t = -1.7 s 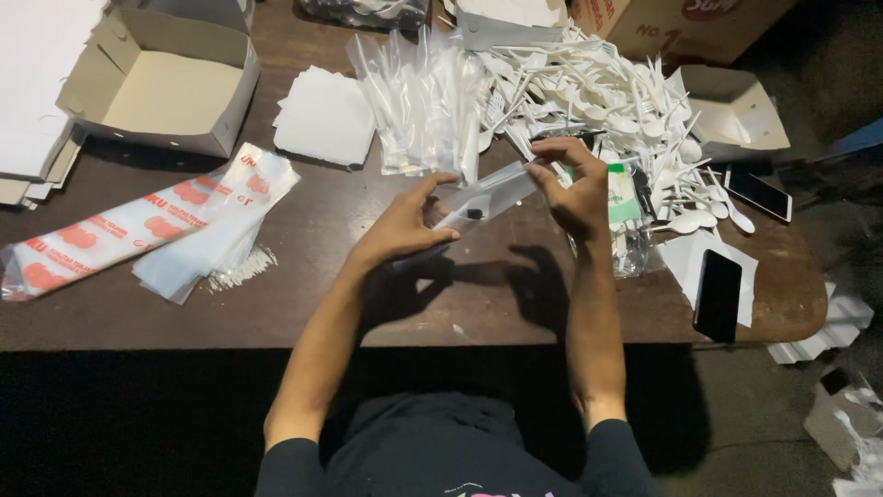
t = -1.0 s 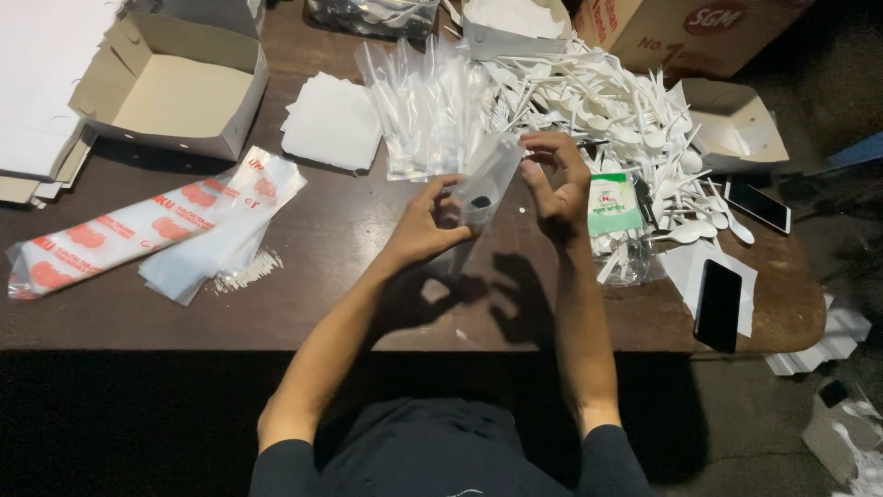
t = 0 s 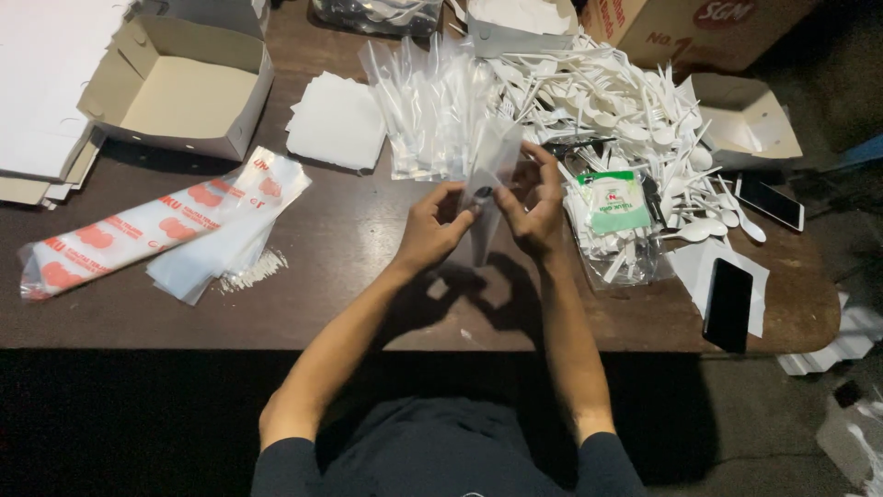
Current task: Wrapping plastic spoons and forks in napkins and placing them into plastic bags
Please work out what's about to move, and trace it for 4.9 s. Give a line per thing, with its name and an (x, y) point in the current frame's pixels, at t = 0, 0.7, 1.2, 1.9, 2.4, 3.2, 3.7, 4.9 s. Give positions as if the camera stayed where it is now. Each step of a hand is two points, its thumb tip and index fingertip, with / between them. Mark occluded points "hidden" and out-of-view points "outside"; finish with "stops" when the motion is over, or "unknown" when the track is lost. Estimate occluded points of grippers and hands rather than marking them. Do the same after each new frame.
clear plastic bag with wrapped cutlery: (486, 193) (477, 194) (478, 199) (470, 238) (463, 233) (472, 239) (464, 235) (472, 248)
left hand: (476, 210)/(471, 186) (456, 191)/(455, 175) (467, 204)/(458, 171) (472, 200)/(472, 192) (458, 195)/(459, 196) (465, 203)/(471, 184) (458, 193)/(463, 187) (470, 198)/(469, 192)
right hand: (499, 186)/(526, 142) (478, 216)/(482, 197) (476, 211)/(481, 205) (485, 205)/(489, 210) (504, 201)/(503, 194) (504, 206)/(496, 191) (507, 199)/(504, 199) (509, 196)/(508, 196)

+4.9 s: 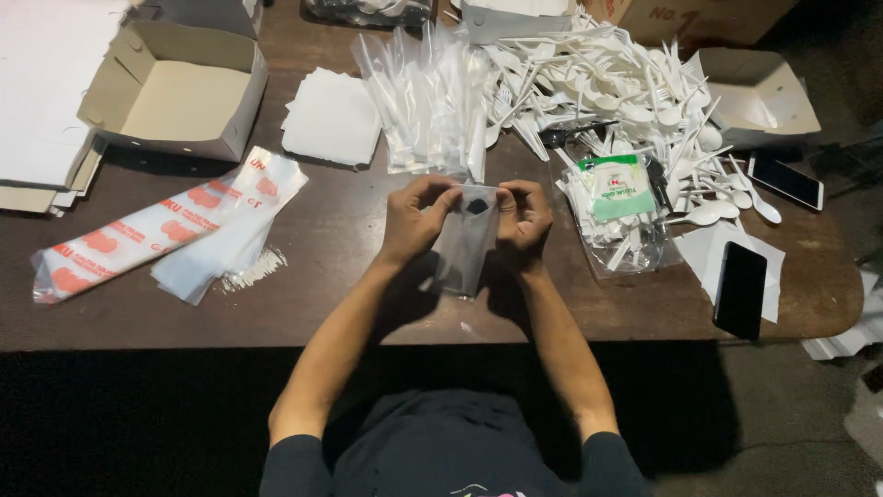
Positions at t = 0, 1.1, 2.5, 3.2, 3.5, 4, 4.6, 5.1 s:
clear plastic bag with wrapped cutlery: (468, 240) (467, 250) (441, 220) (439, 207) (437, 204) (437, 206) (443, 192) (449, 209)
left hand: (464, 189)/(462, 183) (457, 190)/(455, 208) (423, 166)/(425, 177) (442, 170)/(420, 150) (440, 172)/(428, 160) (416, 168)/(415, 174) (424, 167)/(422, 192) (434, 170)/(429, 193)
right hand: (504, 185)/(503, 185) (499, 188)/(488, 191) (439, 226)/(442, 190) (448, 217)/(463, 179) (452, 214)/(461, 182) (455, 215)/(462, 180) (438, 217)/(451, 219) (443, 217)/(456, 200)

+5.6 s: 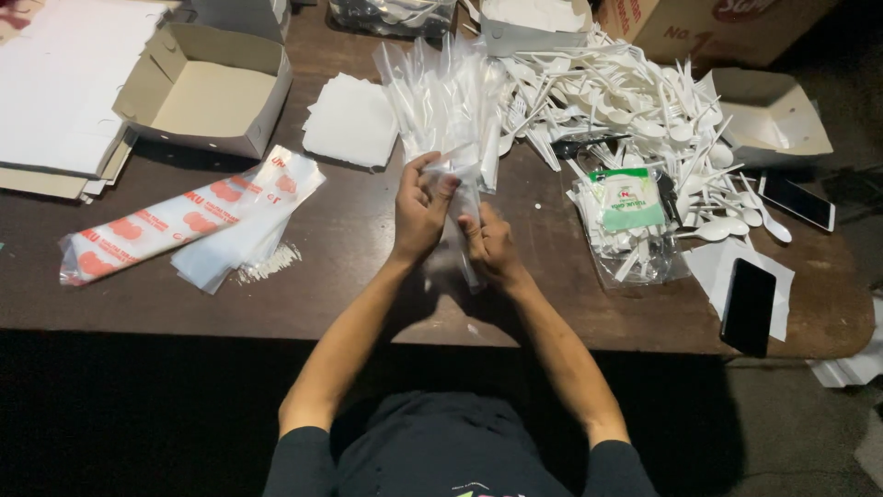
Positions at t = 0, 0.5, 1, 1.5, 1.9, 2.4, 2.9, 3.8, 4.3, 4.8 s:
clear plastic bag with wrapped cutlery: (459, 224) (462, 230) (468, 229) (474, 230) (462, 222) (450, 213) (439, 215) (449, 226) (456, 231) (453, 233)
left hand: (453, 177)/(434, 155) (449, 176)/(452, 180) (469, 192)/(466, 190) (473, 198)/(470, 215) (449, 182)/(454, 199) (428, 172)/(438, 187) (448, 165)/(441, 170) (458, 164)/(457, 173) (453, 161)/(458, 192) (439, 157)/(452, 172)
right hand: (461, 216)/(467, 221) (464, 213)/(462, 223) (492, 202)/(481, 211) (500, 200)/(492, 215) (490, 204)/(480, 219) (472, 214)/(469, 228) (465, 214)/(460, 224) (470, 209)/(473, 209) stops

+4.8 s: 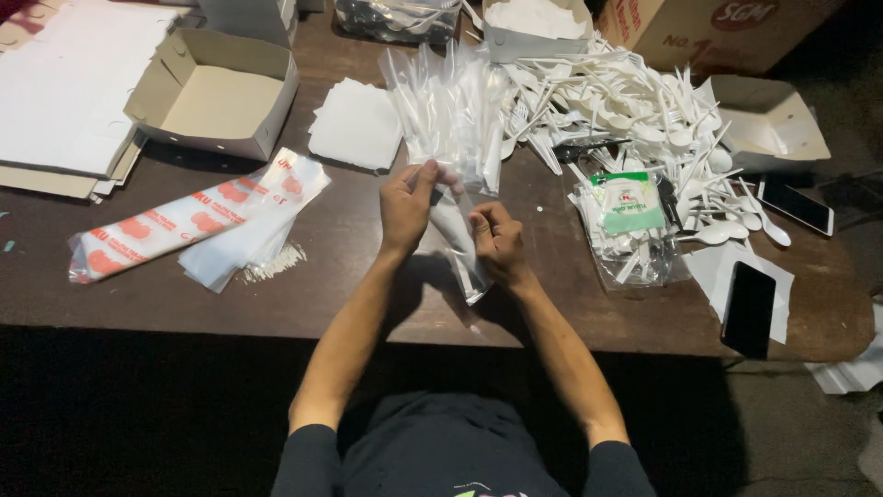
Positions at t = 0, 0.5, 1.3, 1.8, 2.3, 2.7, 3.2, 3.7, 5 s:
clear plastic bag with wrapped cutlery: (455, 235) (455, 234) (459, 231) (461, 233) (475, 233) (478, 244) (485, 249) (482, 255) (475, 261)
left hand: (442, 159)/(454, 174) (440, 162)/(453, 179) (451, 164)/(461, 181) (447, 167)/(459, 189) (462, 178)/(462, 179) (476, 192)/(475, 211) (481, 200)/(481, 217) (476, 194)/(483, 193) (482, 202)/(483, 203)
right hand: (475, 211)/(471, 217) (439, 251)/(450, 220) (451, 232)/(453, 222) (476, 216)/(469, 232) (503, 202)/(493, 220) (497, 204)/(514, 179) (517, 207)/(539, 188) (506, 210)/(528, 190) (504, 206)/(497, 214)

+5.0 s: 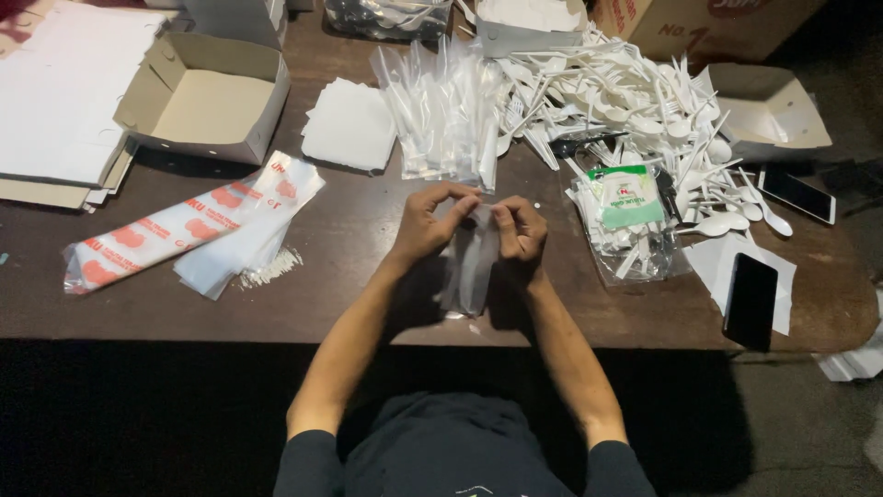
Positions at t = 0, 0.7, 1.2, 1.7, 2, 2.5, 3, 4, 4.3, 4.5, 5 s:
clear plastic bag with wrapped cutlery: (472, 260) (476, 257) (473, 259) (462, 217) (448, 196) (474, 126) (463, 82) (476, 119) stops
white plastic spoon: hidden hidden hidden hidden hidden hidden hidden hidden (709, 203) (711, 198) (772, 226)
left hand: (477, 200)/(478, 200) (476, 197)/(477, 199) (474, 197)/(474, 204) (438, 158)/(440, 165) (430, 137)/(428, 143) (424, 209)/(423, 187) (420, 212)/(424, 182) (603, 236)/(603, 231) (644, 262)/(653, 232) (638, 266)/(649, 235) (641, 240)/(644, 219)
right hand: (500, 202)/(493, 211) (506, 201)/(499, 208) (508, 199)/(503, 210) (438, 227)/(485, 177) (451, 218)/(460, 186) (474, 139)/(476, 118) (447, 117)/(456, 100) (700, 217)/(709, 216) (702, 194)/(715, 187) (712, 199)/(714, 192) (772, 201)/(771, 198)

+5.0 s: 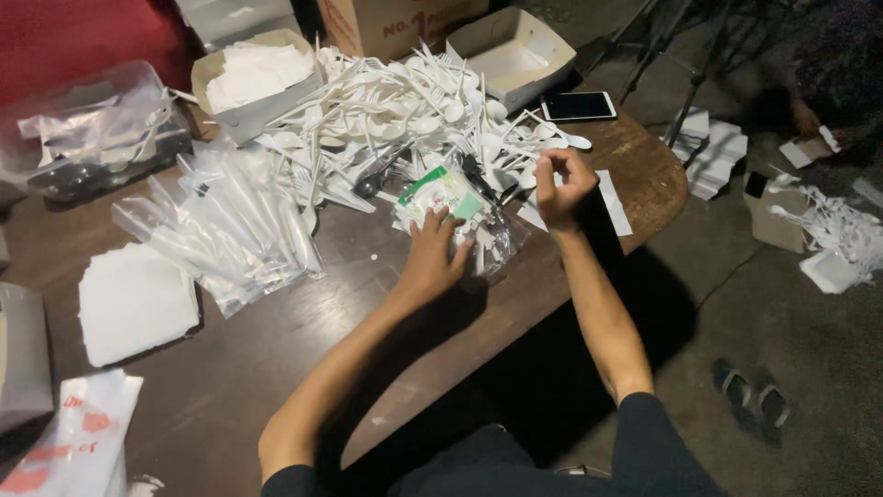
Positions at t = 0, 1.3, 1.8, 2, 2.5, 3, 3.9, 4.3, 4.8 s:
white plastic spoon: (556, 177) (312, 365) (290, 350) stops
white plastic fork: hidden hidden hidden hidden hidden hidden (467, 185) (337, 261) (292, 353)
left hand: (471, 243)/(464, 222) (289, 319)/(269, 301) (462, 229)/(461, 216) (490, 237)/(497, 197) (484, 206)/(486, 184) (488, 176)/(485, 167) (418, 191)/(432, 175) (293, 257)/(299, 245) (259, 337)/(259, 312)
right hand: (543, 157)/(540, 154) (304, 401)/(307, 391) (504, 203)/(515, 197) (505, 203)/(511, 195) (511, 186)/(514, 183) (523, 179)/(525, 177) (490, 193)/(491, 180) (370, 268)/(357, 258) (293, 364)/(302, 359)

